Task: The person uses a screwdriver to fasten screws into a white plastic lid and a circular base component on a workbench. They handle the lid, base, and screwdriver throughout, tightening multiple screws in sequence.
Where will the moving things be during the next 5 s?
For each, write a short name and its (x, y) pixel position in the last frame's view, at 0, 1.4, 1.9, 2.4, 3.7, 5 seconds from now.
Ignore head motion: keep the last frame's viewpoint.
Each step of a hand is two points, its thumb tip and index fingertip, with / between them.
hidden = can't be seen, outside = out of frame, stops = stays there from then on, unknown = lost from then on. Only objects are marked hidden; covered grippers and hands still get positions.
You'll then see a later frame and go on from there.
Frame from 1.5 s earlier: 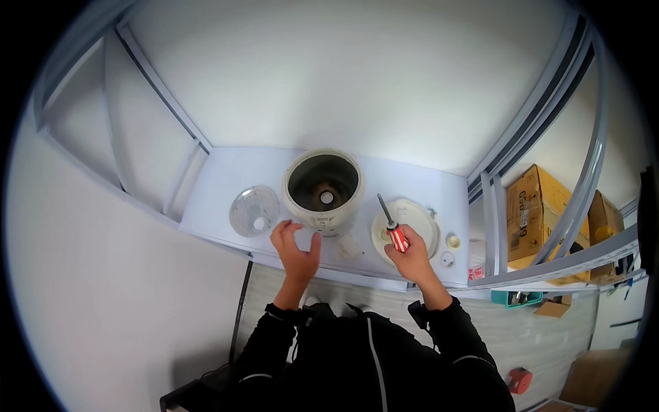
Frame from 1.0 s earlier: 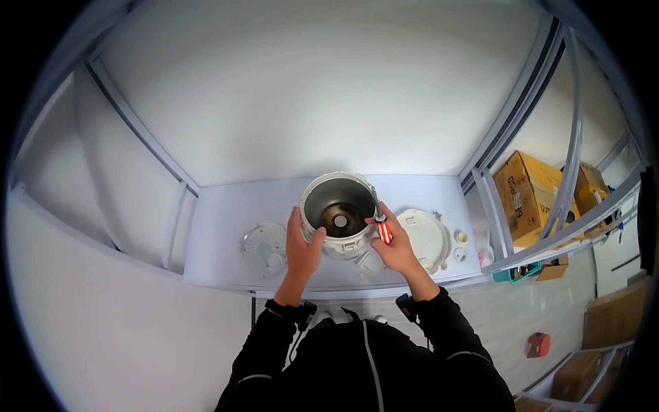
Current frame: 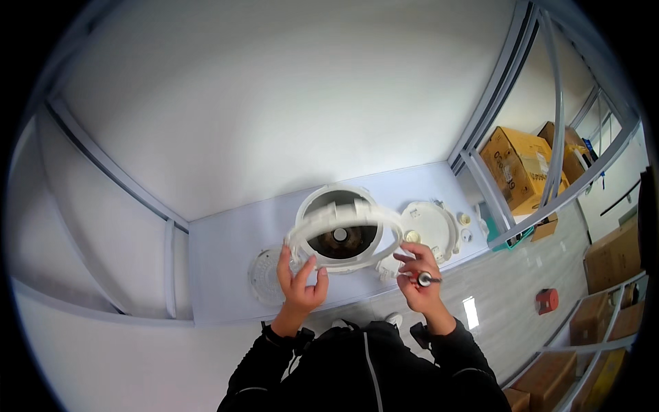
red-handled screwdriver: (425, 279) (429, 255) (466, 272) (456, 272) (375, 272) (374, 260)
white plastic rim ring: (344, 237) (340, 222) stops
small white plastic hinge cover: (388, 268) (388, 268) (388, 268) (378, 272) (359, 281) (352, 265)
left hand: (317, 268)/(311, 258) (379, 286)/(382, 284) (384, 288)/(381, 273) (376, 291)/(375, 283) (355, 290)/(351, 282) (352, 275)/(346, 252)
right hand: (401, 276)/(400, 271) (421, 266)/(421, 257) (458, 284)/(459, 277) (453, 285)/(450, 278) (365, 284)/(371, 276) (358, 275)/(361, 266)

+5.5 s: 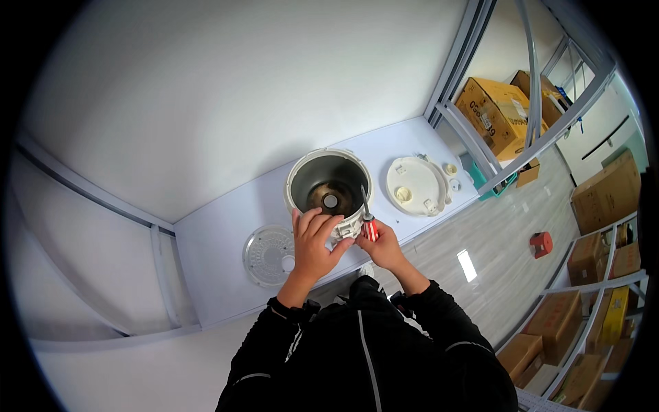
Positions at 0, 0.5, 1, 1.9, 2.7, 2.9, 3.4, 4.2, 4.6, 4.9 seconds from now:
red-handled screwdriver: (369, 220) (368, 221) (367, 224) (387, 221) (469, 213) (477, 211) (468, 218) stops
small screw: hidden hidden hidden hidden hidden (386, 225) (432, 198) (426, 203) (428, 199) (431, 198)
left hand: (350, 240)/(341, 218) (351, 239)/(341, 219) (348, 237)/(340, 220) (350, 233)/(339, 214) (395, 220)/(390, 215) (391, 222)/(387, 221) (422, 199)/(425, 193) (417, 201)/(423, 200) (421, 198)/(428, 197) (424, 197)/(430, 195)
right hand: (356, 239)/(356, 231) (357, 238)/(358, 232) (356, 237)/(363, 230) (374, 234)/(381, 233) (458, 224)/(463, 225) (467, 223)/(471, 222) (473, 231)/(470, 212) stops

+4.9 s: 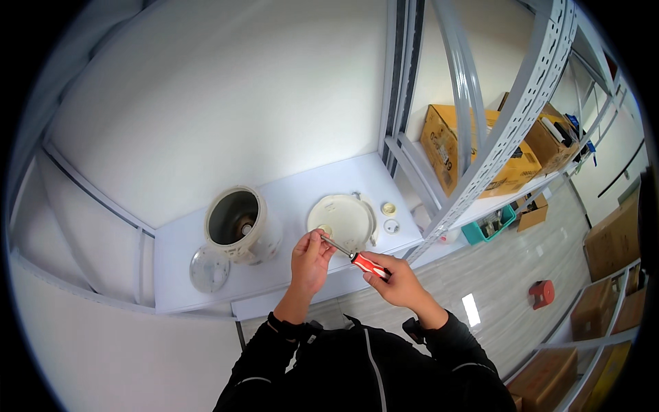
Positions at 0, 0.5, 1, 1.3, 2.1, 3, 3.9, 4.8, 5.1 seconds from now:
red-handled screwdriver: (358, 260) (363, 259) (337, 265) (318, 271) (266, 295) (259, 293) stops
small screw: (321, 236) (328, 237) (308, 246) (293, 249) (262, 267) hidden hidden hidden hidden
left hand: (313, 234)/(321, 233) (320, 232)/(329, 230) (299, 239)/(307, 237) (285, 244)/(294, 243) (259, 260)/(268, 262) (257, 267)/(267, 266) stops
right hand: (365, 275)/(362, 254) (371, 276)/(373, 255) (349, 274)/(344, 262) (325, 285)/(323, 269) (260, 309)/(265, 294) (253, 301)/(260, 291) (247, 312)/(261, 296) (261, 305)/(262, 299) (250, 310)/(261, 299)

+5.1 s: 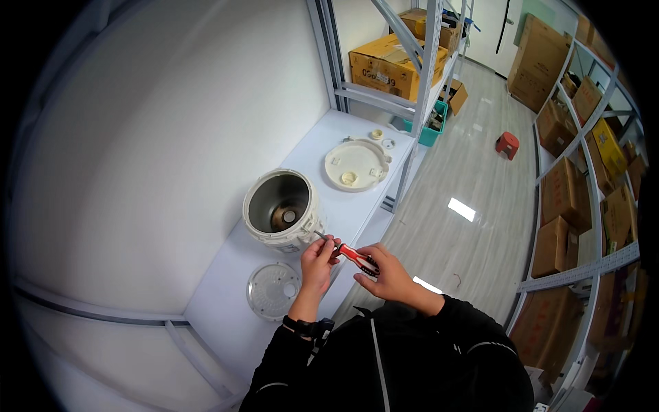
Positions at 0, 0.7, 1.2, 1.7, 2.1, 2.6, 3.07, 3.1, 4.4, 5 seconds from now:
red-handled screwdriver: (348, 253) (347, 256) (346, 255) (361, 267) (341, 271) (309, 276) (307, 278) (306, 278) (282, 249) (302, 171)
round metal inner lid with hole: (274, 291) (274, 291) (274, 291) (274, 291) (274, 291) (276, 290) (275, 294) (275, 294) (244, 279) (275, 207)
left hand: (328, 242)/(331, 237) (329, 241)/(331, 237) (327, 240)/(330, 238) (337, 266)/(338, 262) (279, 309)/(264, 310) (280, 312)/(261, 311) (270, 313)/(252, 314) (270, 311)/(252, 312) (231, 306)/(217, 296) (269, 242)/(251, 238)
right hand: (358, 271)/(359, 253) (358, 272)/(357, 255) (354, 274)/(356, 254) (373, 280)/(365, 270) (353, 281)/(345, 276) (322, 293)/(307, 281) (320, 291)/(314, 284) (320, 290)/(314, 284) (289, 272)/(273, 245) (307, 189)/(302, 180)

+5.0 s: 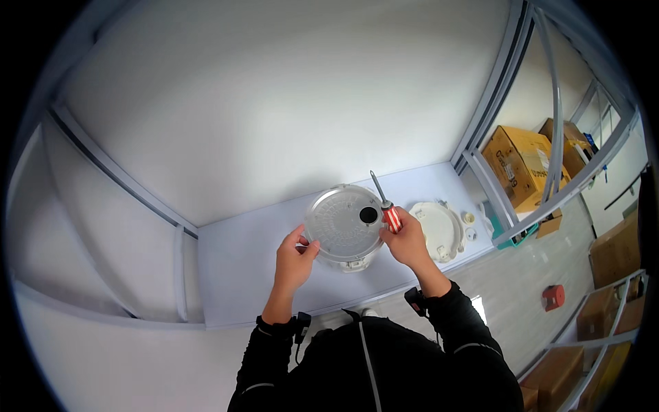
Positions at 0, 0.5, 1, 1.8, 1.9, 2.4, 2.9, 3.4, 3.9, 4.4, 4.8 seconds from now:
red-handled screwdriver: (389, 211) (384, 213) (385, 211) (382, 213) (384, 212) (391, 216) (394, 222) (397, 227) (393, 230) stops
right hand: (381, 229)/(383, 218) (384, 224)/(381, 204) (385, 224)/(382, 211) (380, 223)/(378, 212) (382, 223)/(378, 211) (385, 227)/(382, 211) (387, 231)/(384, 221) (387, 235)/(387, 225) (385, 236)/(386, 232) (384, 239)/(382, 227) (384, 239)/(382, 228)

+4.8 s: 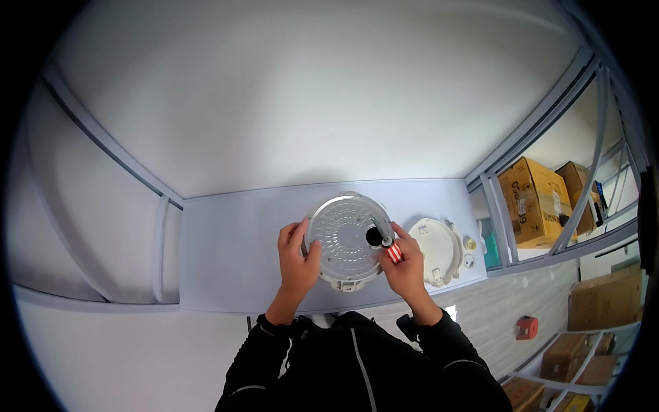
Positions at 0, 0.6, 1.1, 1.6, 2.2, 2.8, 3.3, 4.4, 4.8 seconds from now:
red-handled screwdriver: (391, 247) (391, 246) (384, 231) (389, 223) (380, 261) (379, 252) (382, 246) (390, 255) (388, 268)
small white plastic hinge cover: (347, 285) (347, 285) (347, 285) (365, 275) hidden hidden hidden (390, 237) (390, 237)
round metal inner lid with hole: (347, 237) (347, 237) (343, 235) (337, 232) (338, 229) (341, 221) stops
white rice cooker body: (347, 242) (347, 242) (345, 243) (342, 239) (342, 237) (345, 228) stops
small screw: hidden hidden hidden hidden hidden hidden (350, 240) (344, 241) (342, 255)
left hand: (315, 243)/(306, 221) (314, 243)/(305, 217) (315, 247)/(302, 211) (315, 251)/(285, 219) (311, 250)/(284, 220) (336, 251)/(333, 239) (348, 247)/(346, 241) (342, 246)/(340, 237) (338, 259)/(338, 253)
right hand: (382, 255)/(383, 243) (383, 253)/(384, 243) (381, 242)/(380, 229) (382, 233)/(383, 221) (373, 268)/(373, 257) (382, 255)/(380, 246) (380, 254)/(379, 244) (388, 265)/(387, 250) (389, 283)/(390, 259)

